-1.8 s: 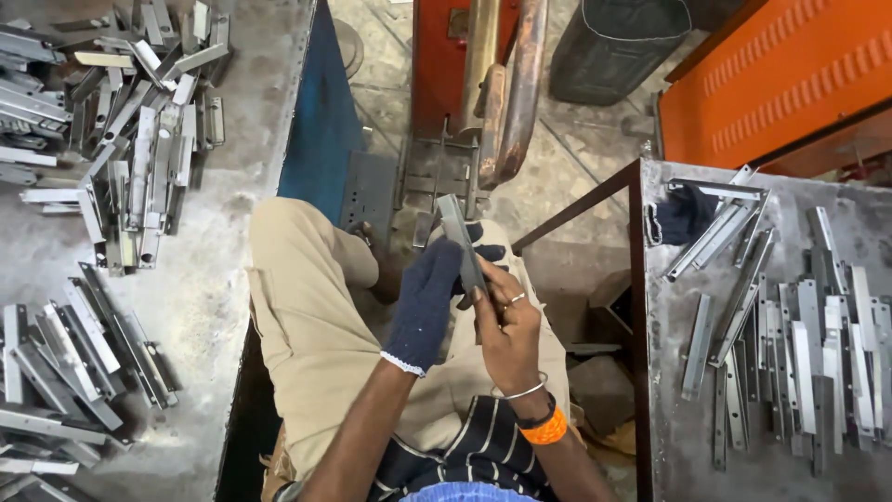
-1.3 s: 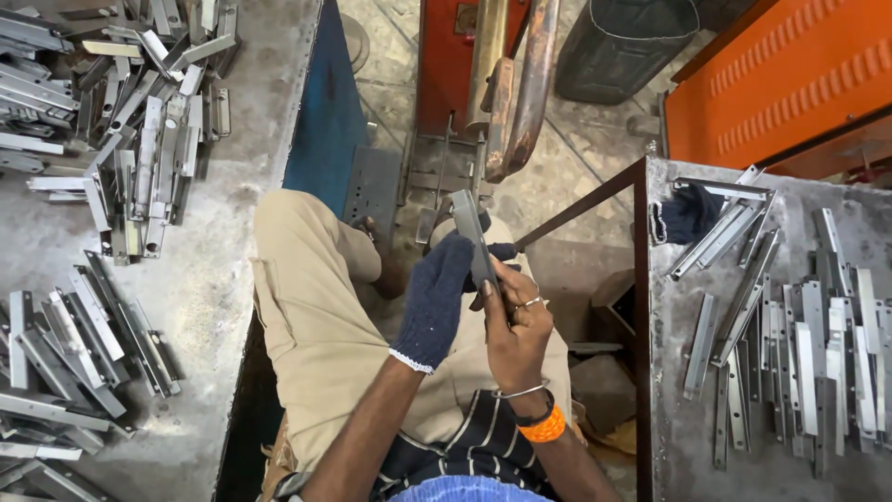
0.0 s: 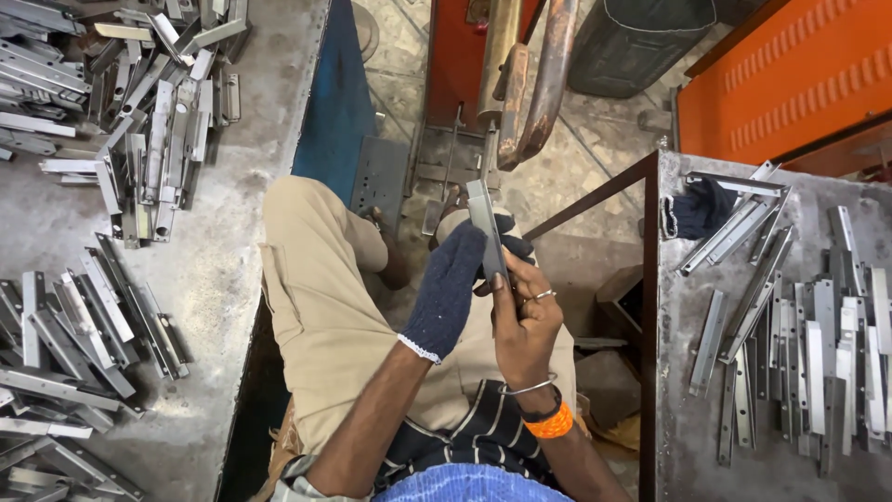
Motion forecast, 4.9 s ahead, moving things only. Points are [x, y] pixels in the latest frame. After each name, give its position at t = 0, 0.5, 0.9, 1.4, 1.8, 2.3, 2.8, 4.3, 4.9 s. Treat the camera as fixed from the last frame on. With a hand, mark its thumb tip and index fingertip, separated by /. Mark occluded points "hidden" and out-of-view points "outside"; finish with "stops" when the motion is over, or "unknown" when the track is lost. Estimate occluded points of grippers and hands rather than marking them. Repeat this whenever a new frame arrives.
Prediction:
long grey metal channel with insert: [486, 233] [487, 232] [487, 231] [483, 234] [482, 236] [527, 218] [519, 226] [523, 189] [213, 262]
left hand: [477, 241]/[495, 240] [478, 240]/[502, 234] [477, 242]/[502, 250] [469, 233]/[495, 233] [466, 233]/[493, 236] [520, 214]/[521, 170] [506, 219]/[492, 177] [516, 280]/[496, 219] [229, 274]/[205, 275]
right hand: [497, 279]/[503, 249] [498, 281]/[503, 250] [497, 281]/[503, 251] [492, 288]/[499, 252] [489, 294]/[492, 254] [531, 276]/[539, 244] [525, 277]/[532, 249] [517, 279]/[533, 225] [333, 318]/[338, 297]

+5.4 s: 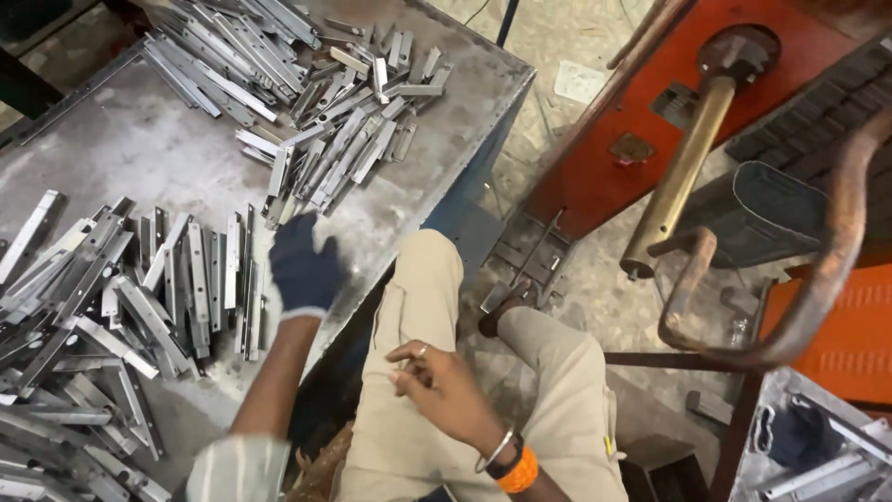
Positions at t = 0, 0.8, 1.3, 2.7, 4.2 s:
short silver metal channel: hidden hidden [340, 195] [611, 388] [618, 320]
long grey metal channel: hidden hidden hidden outside [614, 350]
left hand: [332, 241]/[312, 213] [374, 232]/[349, 200] [352, 213]/[344, 225] [618, 380]/[621, 372] [614, 361]/[627, 351]
right hand: [397, 374]/[394, 358] [387, 324]/[377, 320] [400, 320]/[389, 315] outside [607, 404]/[624, 374]

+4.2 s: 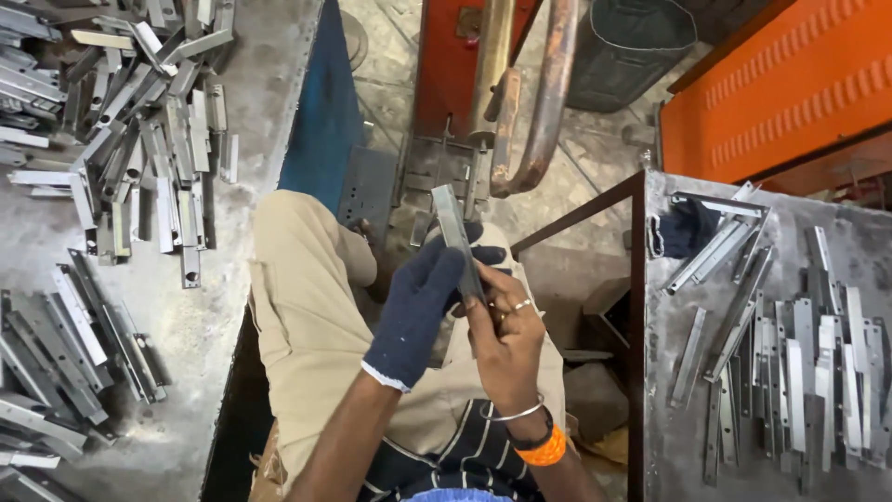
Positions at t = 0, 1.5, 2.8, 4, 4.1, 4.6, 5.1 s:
short silver metal channel: [449, 216] [464, 215] [525, 201] hidden hidden hidden hidden
long grey metal channel: [459, 247] [469, 244] [554, 235] [534, 145] [529, 141] [506, 187] [314, 233]
left hand: [454, 258]/[472, 243] [469, 259]/[483, 249] [527, 233]/[543, 229] [510, 234]/[493, 175] [512, 246]/[491, 182] [503, 276]/[484, 219] [347, 246]/[373, 236]
right hand: [469, 301]/[475, 265] [481, 299]/[490, 271] [535, 286]/[541, 263] [508, 231]/[524, 181] [509, 236]/[525, 189] [508, 276]/[522, 226] [387, 310]/[378, 272]

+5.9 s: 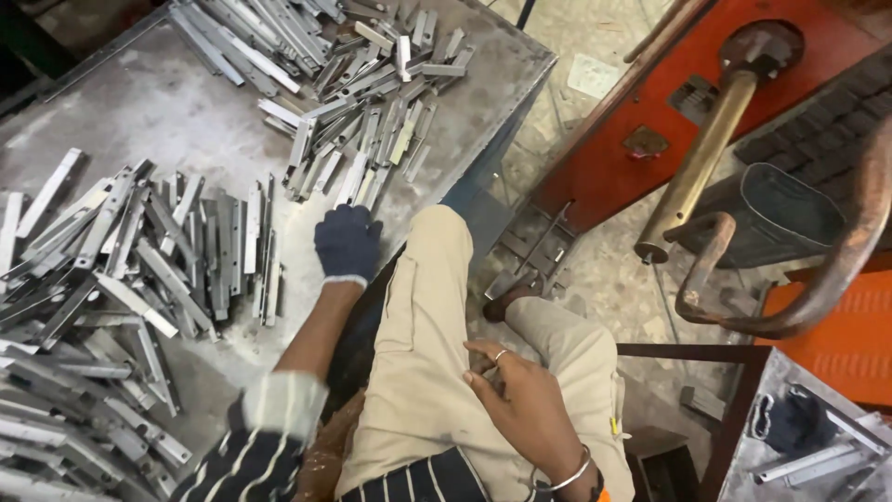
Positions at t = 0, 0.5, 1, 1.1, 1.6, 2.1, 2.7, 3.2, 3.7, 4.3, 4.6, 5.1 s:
short silver metal channel: [365, 195] [378, 218] [623, 340] [625, 345] [629, 364] [642, 394] [625, 378] [574, 329] [591, 297] [629, 299] [636, 299] [642, 302]
long grey metal channel: outside outside outside outside outside outside outside [614, 337] [593, 328] [642, 329] [646, 331] [653, 335]
left hand: [377, 225]/[368, 222] [382, 239]/[380, 251] [610, 368]/[622, 319] [622, 377]/[615, 307] [650, 397]/[646, 370] [655, 391]/[655, 378] [639, 375]/[639, 363] [584, 327]/[590, 313] [595, 334]/[602, 319] [628, 338]/[642, 322] [623, 344]/[631, 330] [636, 348]/[636, 347]
right hand: [468, 378]/[469, 344] [493, 350]/[492, 334] [618, 341]/[610, 340] [637, 347]/[625, 345] [811, 456]/[785, 444] outside outside [617, 385]/[618, 362] [591, 364]/[603, 345] [618, 379]/[633, 357] [626, 382]/[643, 362] [630, 383]/[649, 364]

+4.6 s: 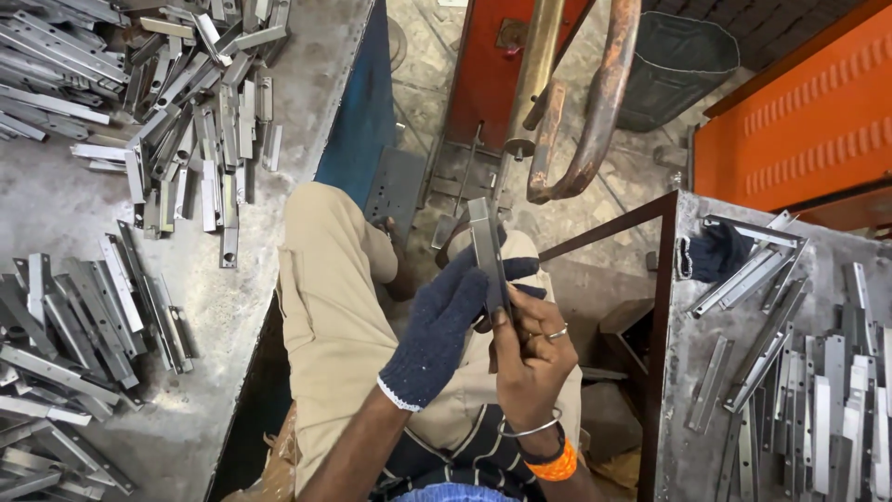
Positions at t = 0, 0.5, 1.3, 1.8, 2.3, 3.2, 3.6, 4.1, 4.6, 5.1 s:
long grey metal channel: [491, 261] [496, 262] [503, 263] [505, 262] [491, 259] [549, 258] [552, 251] [548, 253] [558, 185] [549, 227]
left hand: [480, 280]/[494, 261] [489, 281]/[499, 277] [502, 281]/[518, 255] [498, 279]/[517, 283] [483, 265]/[498, 285] [548, 268]/[575, 273] [549, 257]/[560, 285] [547, 249]/[565, 247] [568, 272]/[547, 197] [554, 312]/[536, 246]
right hand: [501, 315]/[510, 290] [504, 315]/[516, 290] [510, 314]/[519, 296] [512, 316]/[521, 297] [500, 320]/[510, 279] [553, 313]/[563, 293] [556, 305]/[567, 286] [547, 325]/[570, 267] [546, 256]/[570, 208] [548, 292]/[564, 251]

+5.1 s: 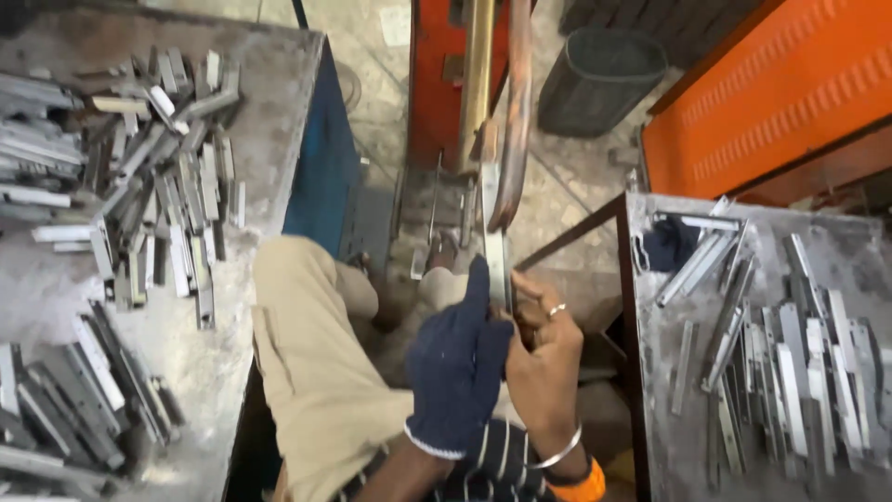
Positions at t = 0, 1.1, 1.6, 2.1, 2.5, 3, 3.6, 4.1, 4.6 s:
long grey metal channel: [495, 237] [354, 275] [222, 304] [74, 365] [94, 361] [94, 361] [94, 361] hidden hidden
short metal channel with hole: [205, 307] [205, 307] [205, 307] [205, 307] [197, 308] [226, 337] [258, 304] [435, 290] [496, 311]
left hand: [504, 320]/[478, 260] [331, 288]/[352, 255] [228, 304]/[224, 315] [71, 375]/[60, 367] [210, 321]/[191, 323] [246, 346]/[210, 338] [254, 305]/[257, 302] [436, 290]/[422, 258] [491, 300]/[507, 294]
right hand: [499, 301]/[508, 259] [398, 317]/[386, 316] [368, 340]/[363, 334] [333, 356]/[327, 351] [352, 359]/[346, 352] [362, 359]/[358, 354] [359, 348]/[356, 342] [458, 317]/[456, 328] [577, 313]/[561, 328]

